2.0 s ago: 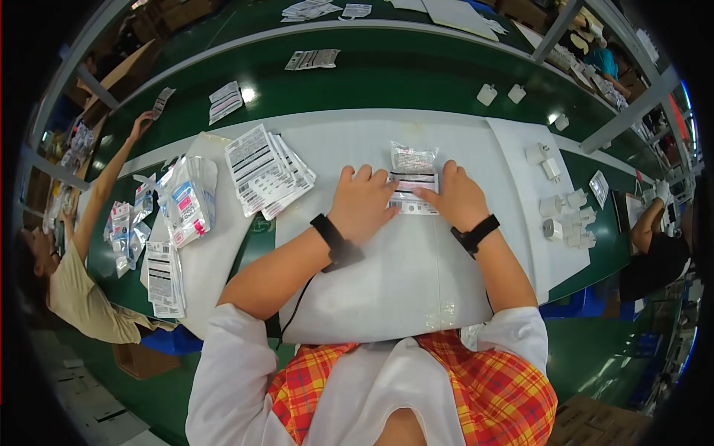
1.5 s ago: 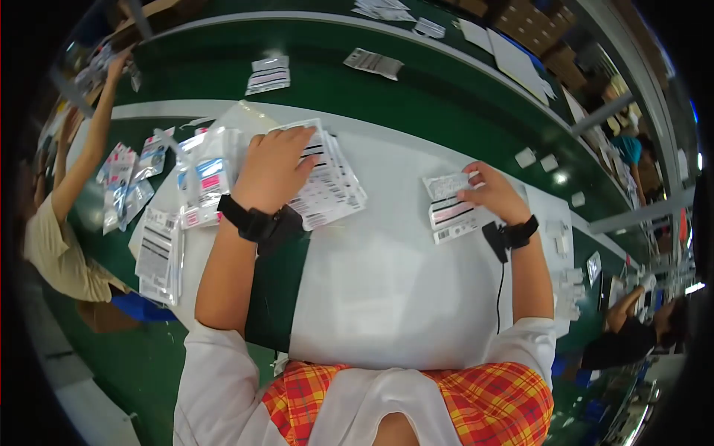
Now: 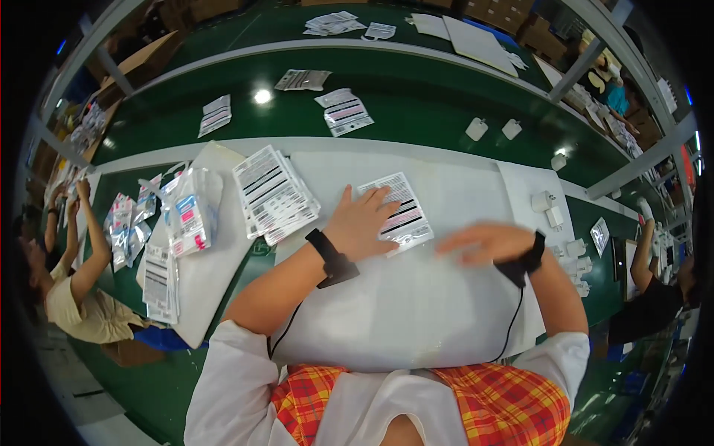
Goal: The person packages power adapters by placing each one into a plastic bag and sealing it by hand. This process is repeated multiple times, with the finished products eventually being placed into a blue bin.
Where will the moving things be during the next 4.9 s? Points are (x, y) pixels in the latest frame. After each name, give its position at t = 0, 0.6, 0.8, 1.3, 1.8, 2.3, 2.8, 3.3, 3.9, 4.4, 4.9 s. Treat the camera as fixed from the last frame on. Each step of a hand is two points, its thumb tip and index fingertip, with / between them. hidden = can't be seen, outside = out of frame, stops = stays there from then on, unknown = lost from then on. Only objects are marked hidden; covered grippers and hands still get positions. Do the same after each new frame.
printed plastic bag: (396, 212) (400, 212) (406, 208) (395, 208) (393, 202) (400, 214) (421, 207) (423, 194) (410, 231) (412, 234) (419, 236)
white power adapter: (476, 129) (449, 130) (433, 177) (417, 216) (418, 218) (416, 216) (415, 215) (413, 213) hidden hidden hidden
left hand: (393, 244)/(398, 202) (402, 228)/(409, 206) (403, 217)/(412, 198) (409, 228)/(409, 196) (410, 224)/(411, 200) (394, 209)/(405, 188) (405, 202)/(409, 184) (404, 180)/(409, 188) (387, 241)/(405, 233) (387, 243)/(404, 232) (394, 247)/(402, 229)
right hand: (462, 249)/(446, 228) (462, 132)/(453, 116) (431, 192)/(435, 166) (416, 237)/(427, 205) (428, 218)/(426, 203) (426, 220)/(427, 217) (457, 188)/(453, 192) (440, 198)/(429, 203) (408, 257)/(399, 253) (439, 274)/(438, 272) (490, 394)/(500, 390)

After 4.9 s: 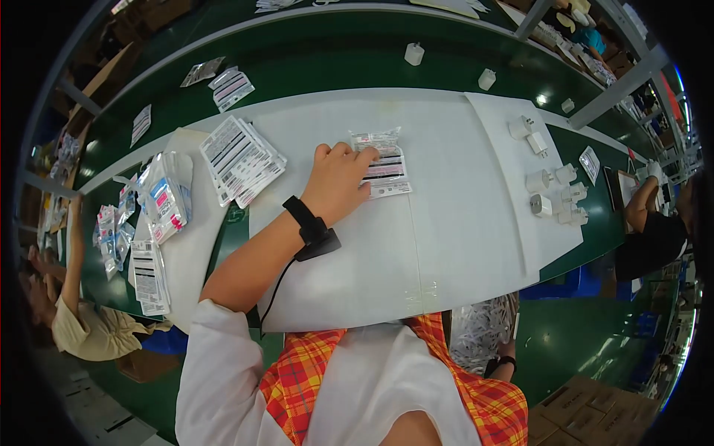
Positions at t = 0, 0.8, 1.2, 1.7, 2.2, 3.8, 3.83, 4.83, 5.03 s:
printed plastic bag: (382, 163) (335, 139) (285, 49) (209, 72) stops
printed plastic bag: (234, 155) (234, 155) (254, 147) (348, 161) (357, 160) (348, 148) (349, 147) (385, 121) (381, 162)
left hand: (368, 188)/(372, 168) (290, 161)/(293, 133) (244, 155)/(242, 136) (341, 152)/(352, 140) (349, 181)/(356, 143) (354, 165)/(355, 133) (353, 162)/(354, 128) (355, 135)/(361, 131) (356, 179)/(369, 172)
right hand: (508, 339)/(517, 333) (403, 158)/(401, 126) (330, 60)/(333, 38) (354, 165)/(348, 152) (403, 234)/(385, 210) (371, 170)/(373, 156) (371, 166)/(372, 153) (406, 135)/(398, 132) (409, 177)/(397, 170)

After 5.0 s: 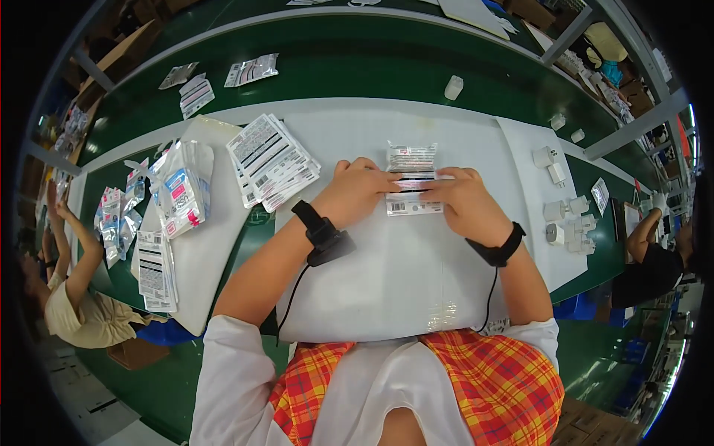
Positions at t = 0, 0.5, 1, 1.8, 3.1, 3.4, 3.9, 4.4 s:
printed plastic bag: (413, 180) (409, 174) (432, 182) (420, 170) (301, 52) stops
printed plastic bag: hidden (266, 153) (266, 153) (266, 153) (386, 165) (388, 167) (393, 166) (386, 165)
white power adapter: (453, 87) (453, 87) (453, 87) (453, 87) (453, 87) (453, 87) (395, 68) (410, 158)
left hand: (383, 193)/(397, 187) (388, 200)/(406, 185) (392, 207)/(404, 187) (391, 210)/(395, 184) (371, 169)/(380, 149) (372, 187)/(383, 155) (388, 184)/(398, 156) (392, 179)/(404, 155)
right hand: (437, 197)/(426, 189) (404, 214)/(403, 210) (573, 320)/(579, 315) (432, 184)/(441, 150) (395, 192)/(375, 174) (430, 233)/(402, 213) (396, 66)/(407, 56) (412, 187)/(414, 154)

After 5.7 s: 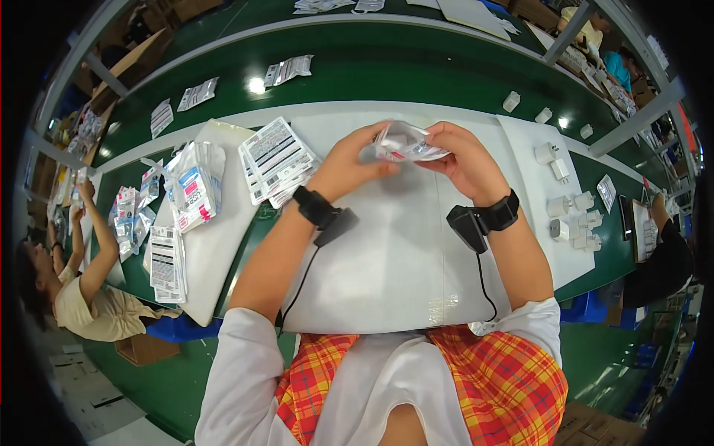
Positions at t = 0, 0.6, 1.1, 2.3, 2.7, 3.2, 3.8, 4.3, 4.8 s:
printed plastic bag: (408, 144) (416, 129) (411, 170) (409, 174) (412, 171) (406, 170) (363, 54) (379, 66) (379, 66)
printed plastic bag: hidden hidden hidden (272, 155) (272, 155) (272, 155) (316, 138) (381, 158) (393, 159)
white power adapter: (511, 101) (511, 101) (511, 101) (511, 101) (511, 101) (511, 101) (511, 101) (511, 101) (459, 83)
thin white backing strip: hidden hidden (396, 192) (588, 280) hidden hidden hidden hidden hidden
left hand: (391, 155)/(389, 129) (391, 127)/(398, 133) (391, 193)/(405, 184) (389, 199)/(399, 186) (396, 195)/(400, 178) (387, 203)/(391, 173) (314, 145)/(311, 126) (372, 170)/(369, 143) (385, 182)/(385, 150)
right hand: (435, 129)/(426, 133) (437, 136)/(426, 141) (408, 206)/(401, 202) (585, 286)/(588, 277) (570, 340)/(579, 342) (432, 176)/(430, 141) (386, 97)/(383, 75) (395, 195)/(378, 179) (442, 92)/(464, 77)

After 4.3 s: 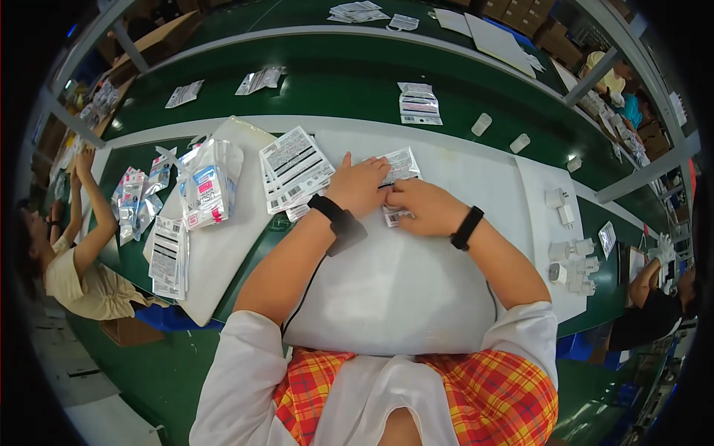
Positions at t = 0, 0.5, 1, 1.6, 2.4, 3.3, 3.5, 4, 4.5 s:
printed plastic bag: (398, 186) (410, 190) (397, 190) (394, 182) (428, 185) (443, 203) (442, 202) (446, 201) (447, 205)
white power adapter: (482, 124) (481, 122) (424, 156) (421, 178) (417, 209) hidden hidden hidden hidden
left hand: (386, 195)/(386, 167) (398, 209)/(402, 177) (396, 202)/(405, 170) (397, 202)/(405, 172) (418, 177)/(417, 181) (412, 201)/(432, 208) (411, 204)/(430, 207) (417, 207)/(434, 204) (423, 216)/(434, 208)
right hand: (406, 224)/(392, 206) (462, 124)/(485, 112) (418, 167)/(426, 140) (409, 212)/(418, 179) (441, 187)/(431, 192) (452, 224)/(449, 220) (425, 225)/(426, 218) (438, 235)/(435, 231) (534, 386)/(543, 383)

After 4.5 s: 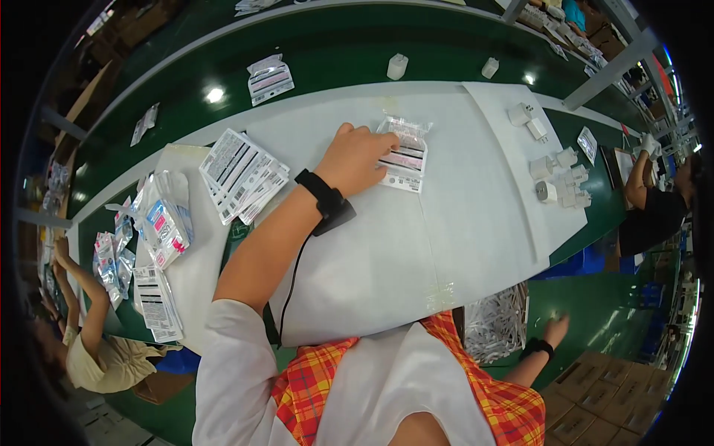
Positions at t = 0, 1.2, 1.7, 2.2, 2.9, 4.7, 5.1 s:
printed plastic bag: (403, 154) (417, 31) (399, 35) stops
printed plastic bag: (234, 171) (276, 143) (360, 154) (362, 157) (363, 156) (344, 140) (351, 141)
white power adapter: (397, 67) (397, 67) (397, 67) (397, 67) (341, 74) hidden hidden
left hand: (382, 172)/(391, 161) (271, 155)/(269, 136) (336, 149)/(350, 137) (346, 180)/(356, 143) (359, 171)/(368, 154) (362, 163)/(357, 128) (346, 155)/(355, 118)
right hand: (557, 313)/(565, 307) (445, 52)/(444, 47) (355, 169)/(341, 159) (410, 226)/(379, 208) (362, 77)/(360, 59) (375, 153)/(373, 141) (367, 160)/(366, 141)

